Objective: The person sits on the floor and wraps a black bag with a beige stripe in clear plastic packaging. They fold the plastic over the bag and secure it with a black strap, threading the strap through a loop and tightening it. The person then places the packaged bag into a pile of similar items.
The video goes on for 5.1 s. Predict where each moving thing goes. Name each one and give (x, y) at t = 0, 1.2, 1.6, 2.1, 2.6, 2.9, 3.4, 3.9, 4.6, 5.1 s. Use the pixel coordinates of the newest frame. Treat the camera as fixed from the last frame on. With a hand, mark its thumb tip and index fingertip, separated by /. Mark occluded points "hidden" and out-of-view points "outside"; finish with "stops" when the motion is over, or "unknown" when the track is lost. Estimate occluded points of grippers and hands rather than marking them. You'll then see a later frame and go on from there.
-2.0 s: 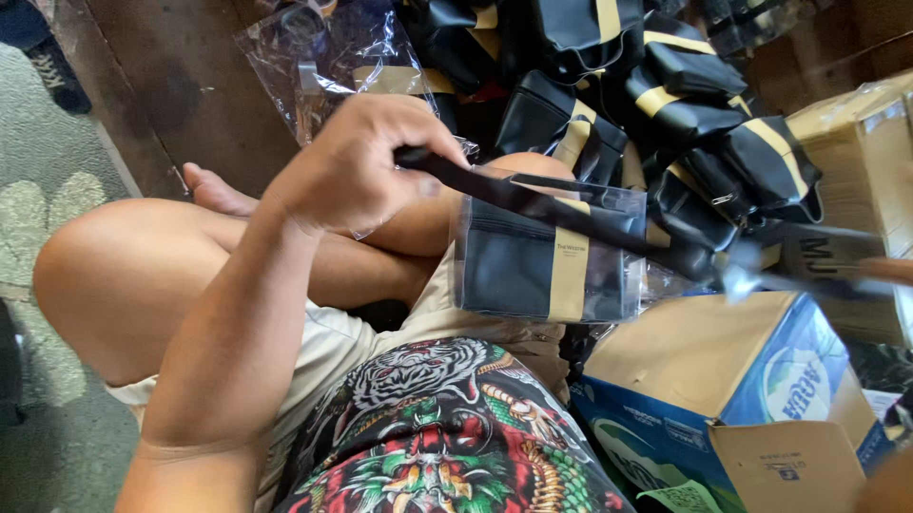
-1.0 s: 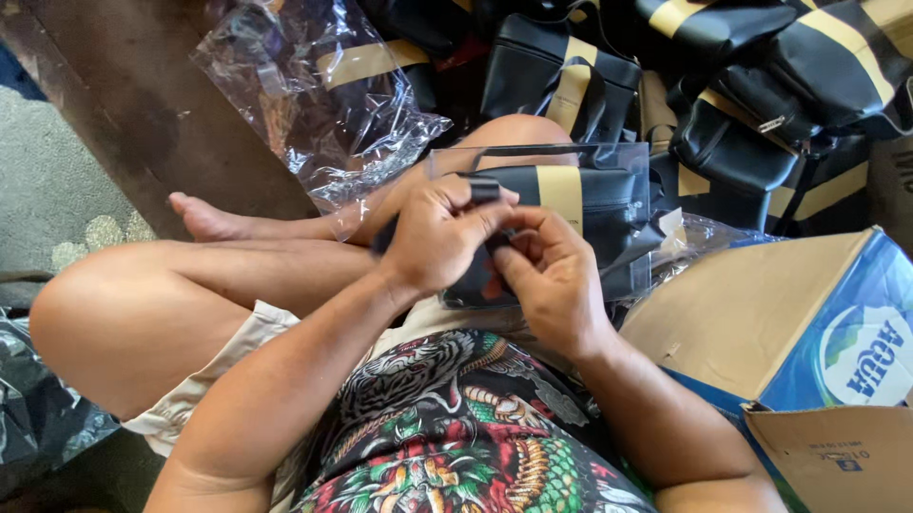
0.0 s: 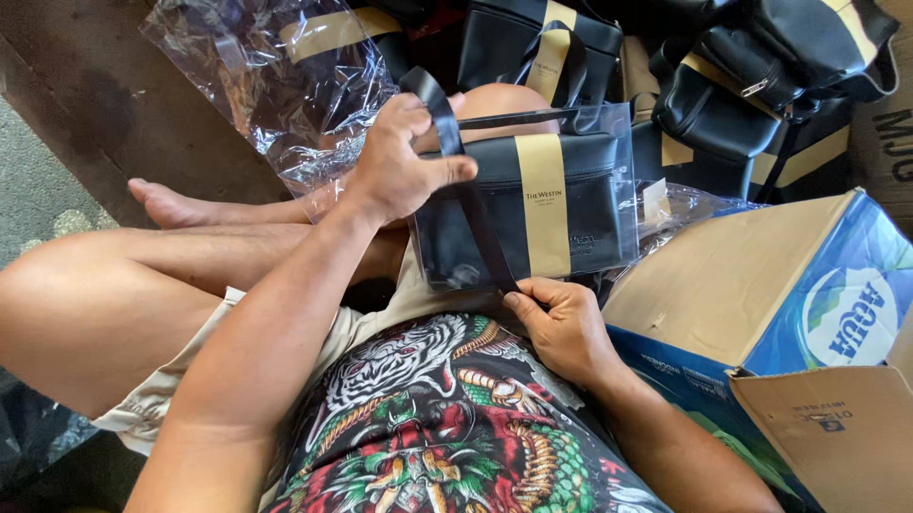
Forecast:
black bag in clear plastic box: (525, 200) (556, 147) (536, 145) (522, 317) (521, 238) (519, 228) (520, 227) (504, 237) (510, 232) (516, 241)
black ribbon strap: (478, 217) (462, 192) (457, 199) (411, 250) (477, 125) (464, 119) (470, 132) (458, 133) (461, 156) (487, 214)
left hand: (480, 167)/(462, 103) (430, 112)/(388, 100) (409, 112)/(364, 114) (397, 205)/(406, 141) (470, 205)/(440, 152) (478, 191)/(462, 183) (499, 177)/(491, 172) (489, 160)/(460, 179) (485, 198)/(474, 187) (471, 190)/(471, 190)
right hand: (507, 296)/(515, 319) (507, 297)/(510, 299) (499, 301)/(493, 299) (557, 139)/(531, 137) outside outside outside (477, 157)/(479, 147) (509, 189)/(528, 158) (539, 202)/(534, 197)

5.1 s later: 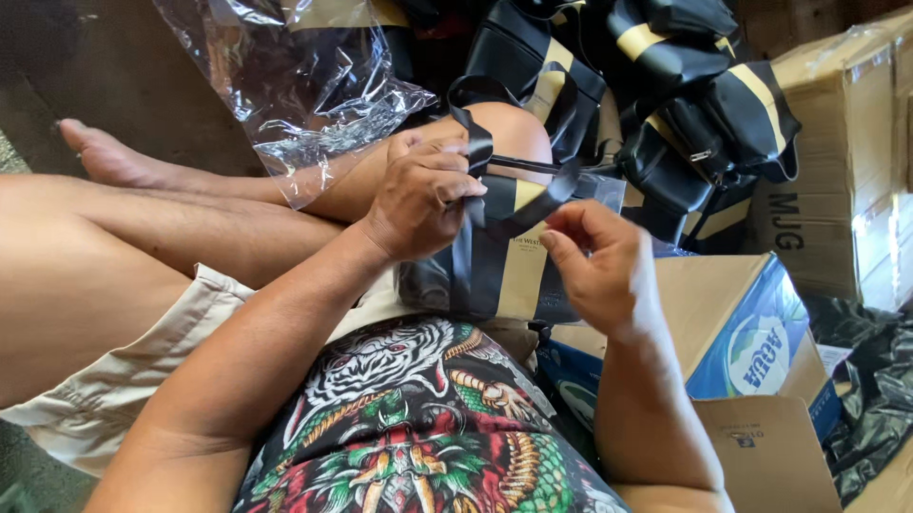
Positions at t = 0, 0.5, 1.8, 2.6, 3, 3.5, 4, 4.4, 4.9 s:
black ribbon strap: (499, 228) (480, 179) (481, 170) (492, 184) (494, 183) (496, 177) (479, 166) (498, 183) (513, 217)
left hand: (480, 202)/(482, 202) (485, 207)/(468, 214) (483, 209)/(489, 204) (497, 228)/(482, 216) (498, 231)/(481, 217) (499, 230)/(490, 211) (500, 211)/(495, 210) (496, 210)/(498, 208) (489, 210)/(497, 206)
right hand: (556, 225)/(554, 220) (464, 121)/(457, 105) (486, 172)/(500, 174) (465, 157)/(490, 159) (471, 159)/(491, 158) (472, 147)/(485, 152) (515, 180)/(509, 165) (525, 238)/(557, 214) (573, 240)/(593, 226)

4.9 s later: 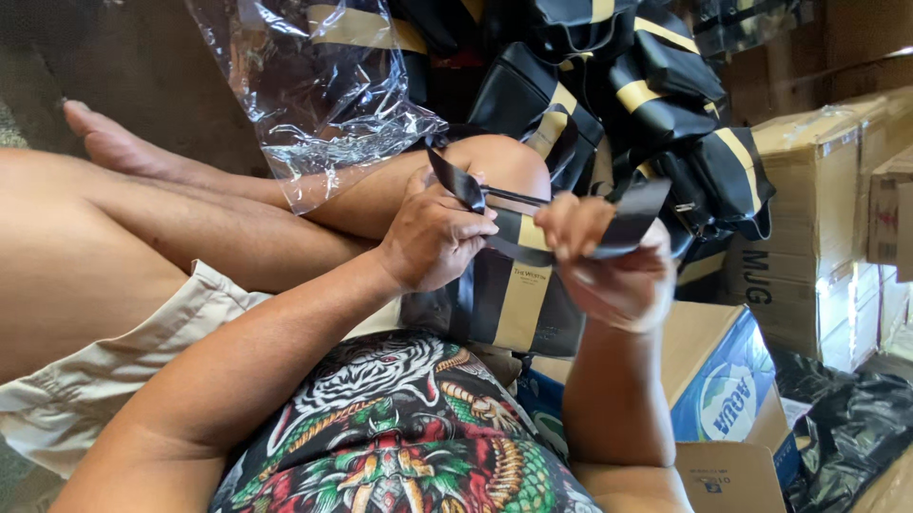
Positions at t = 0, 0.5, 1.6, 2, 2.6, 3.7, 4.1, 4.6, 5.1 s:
black ribbon strap: (514, 248) (472, 201) (491, 215) (493, 224) (493, 212) (486, 200) (488, 201) (496, 199) (502, 189)
left hand: (487, 238)/(495, 235) (481, 237)/(487, 240) (483, 240)/(491, 236) (491, 229)/(489, 236) (493, 242)/(489, 239) (506, 242)/(523, 234) (487, 240)/(518, 235) (502, 252)/(512, 253) (497, 246)/(516, 244)
right hand: (573, 276)/(592, 265) (468, 196)/(465, 147) (516, 203)/(516, 183) (521, 197)/(510, 171) (504, 237)/(521, 196) (501, 200)/(501, 162) (497, 192)/(480, 154) (494, 186)/(483, 152) (509, 188)/(499, 154)

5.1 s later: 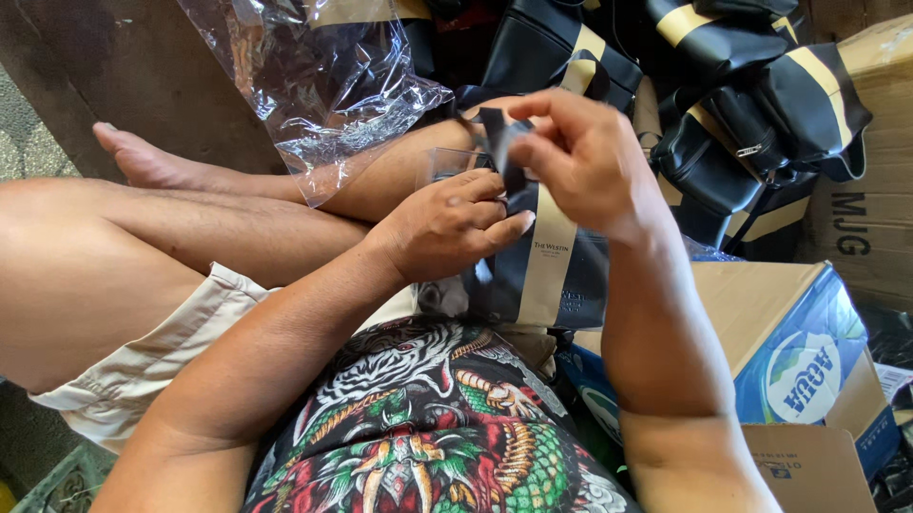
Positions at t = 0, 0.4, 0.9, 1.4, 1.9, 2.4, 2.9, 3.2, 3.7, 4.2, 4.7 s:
black ribbon strap: (505, 157) (527, 160) (539, 195) (531, 217) (533, 211) (504, 234) (491, 228) (489, 219) (495, 216) (513, 220) (571, 205)
left hand: (507, 220)/(527, 217) (504, 210)/(520, 205) (503, 194)/(520, 200) (490, 196)/(480, 210) (491, 231)/(478, 233) (489, 216)/(463, 216) (492, 219)/(468, 208) (486, 208)/(460, 207) (494, 209)/(469, 205) (486, 213)/(460, 210) (476, 212)/(465, 213)
right hand: (512, 155)/(498, 117) (538, 198)/(554, 143) (520, 286)/(529, 246) (502, 287)/(507, 246) (500, 273)/(500, 247) (507, 268)/(503, 255) (522, 224)/(511, 224) (528, 212)/(518, 213) (540, 204)/(526, 205) (568, 201)/(556, 182) (714, 182)/(742, 153)

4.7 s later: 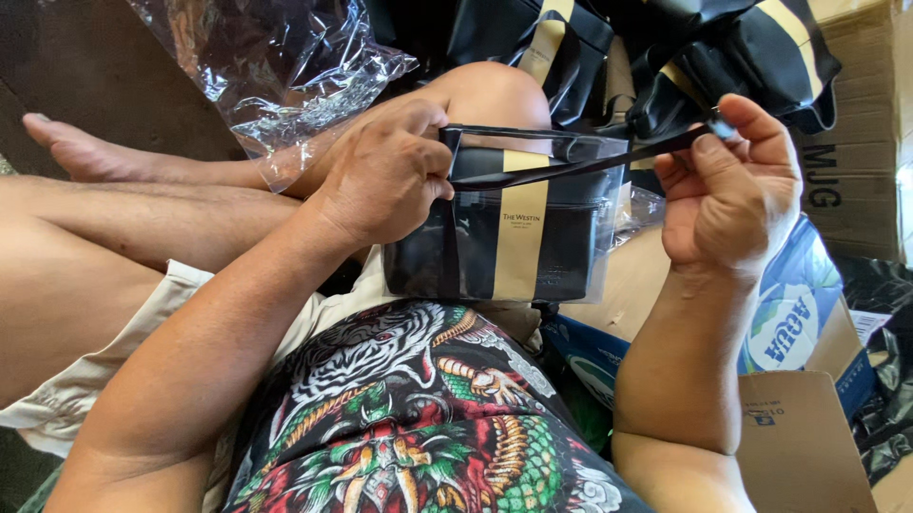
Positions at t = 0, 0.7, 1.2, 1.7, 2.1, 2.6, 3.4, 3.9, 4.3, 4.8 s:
black ribbon strap: (549, 172) (596, 180) (560, 219) (530, 182) (533, 185) (534, 195) (535, 190) (535, 189) (531, 193) (527, 188)
left hand: (451, 187)/(440, 189) (454, 190)/(455, 180) (451, 189)/(450, 188) (456, 188)/(458, 184) (452, 189)/(454, 184) (450, 190)/(453, 184) (444, 179)/(447, 180) (457, 180)/(447, 177) (455, 176)/(444, 177) (452, 175)/(443, 170)
right hand: (693, 138)/(720, 106) (886, 159)/(888, 144) (737, 196)/(766, 174) (606, 195)/(611, 163) (622, 230)/(637, 208) (638, 188)/(648, 196) (660, 194)/(659, 198) (650, 209)/(647, 218) (607, 201)/(626, 218) (646, 199)/(653, 201)

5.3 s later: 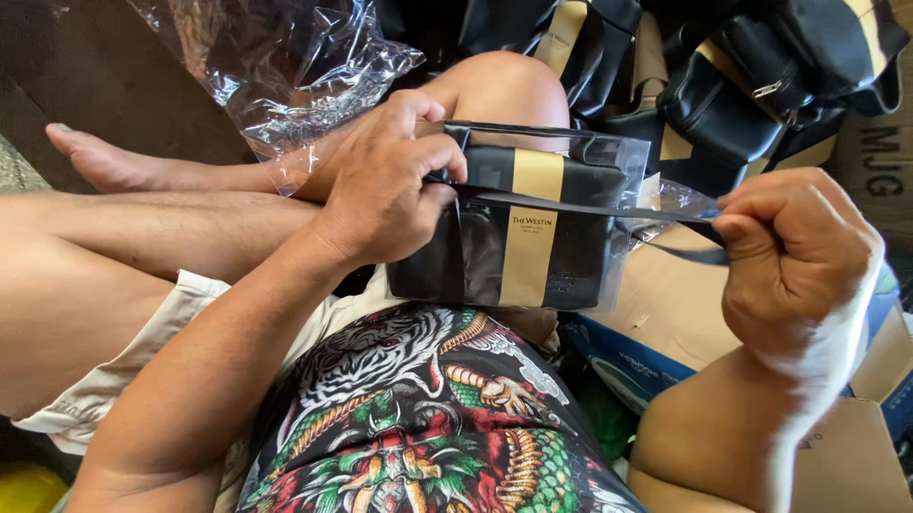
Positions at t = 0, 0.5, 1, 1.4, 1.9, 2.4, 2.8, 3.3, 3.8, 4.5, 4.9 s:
black bag in clear plastic box: (516, 219) (507, 223) (510, 226) (505, 232) (513, 231) (505, 234) (512, 230) (518, 211) (524, 197) (531, 194) (531, 194)
black ribbon strap: (556, 207) (501, 248) (495, 270) (468, 276) (443, 281) (449, 285) (489, 272) (508, 243) (521, 239) (493, 219) (474, 229)
left hand: (452, 197)/(456, 182) (439, 186)/(455, 194) (437, 176)/(439, 193) (457, 157)/(454, 182) (453, 158)/(467, 184) (433, 182)/(469, 211) (457, 186)/(464, 203) (473, 178)/(458, 194) (483, 180)/(473, 201) (472, 173)/(483, 187) (458, 178)/(464, 195)
right hand: (722, 199)/(725, 226) (624, 328)/(633, 340) (540, 349)/(553, 357) (466, 389)/(485, 399) (420, 392)/(439, 398) (455, 401)/(469, 402) (523, 375)/(529, 382) (563, 300)/(561, 306) (576, 277)/(588, 226) (481, 268)/(480, 245) (469, 269)/(467, 249)

